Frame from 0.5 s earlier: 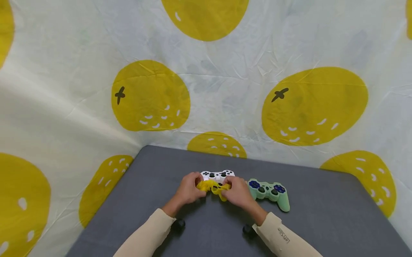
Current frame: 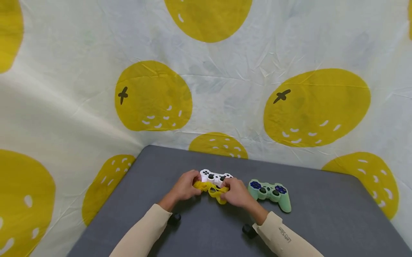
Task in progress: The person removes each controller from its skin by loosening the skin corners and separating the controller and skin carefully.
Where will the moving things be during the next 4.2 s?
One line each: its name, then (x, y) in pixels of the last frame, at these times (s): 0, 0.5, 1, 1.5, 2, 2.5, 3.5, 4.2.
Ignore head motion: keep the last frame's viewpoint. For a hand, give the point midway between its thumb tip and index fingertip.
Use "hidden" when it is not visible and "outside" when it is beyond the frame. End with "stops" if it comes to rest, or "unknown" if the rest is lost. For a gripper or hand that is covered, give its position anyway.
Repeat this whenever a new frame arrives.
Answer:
yellow silicone controller skin: (211, 189) (210, 193) (207, 197) (210, 194) (219, 195) (225, 198) (232, 205) (231, 203)
left hand: (204, 188) (202, 190) (201, 192) (202, 195) (208, 193) (219, 191) (223, 205) (223, 198)
right hand: (226, 196) (224, 201) (220, 207) (224, 198) (232, 191) (239, 188) (245, 190) (247, 190)

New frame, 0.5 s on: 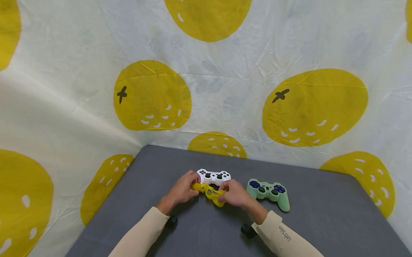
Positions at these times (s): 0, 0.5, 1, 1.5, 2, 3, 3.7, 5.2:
yellow silicone controller skin: (209, 192) (207, 196) (210, 194) (218, 194) (224, 198) (232, 204) (231, 202) (223, 192)
left hand: (201, 189) (200, 191) (201, 194) (207, 192) (219, 190) (223, 204) (222, 198) (219, 182)
right hand: (223, 201) (219, 206) (223, 197) (231, 191) (238, 187) (245, 189) (246, 190) (239, 198)

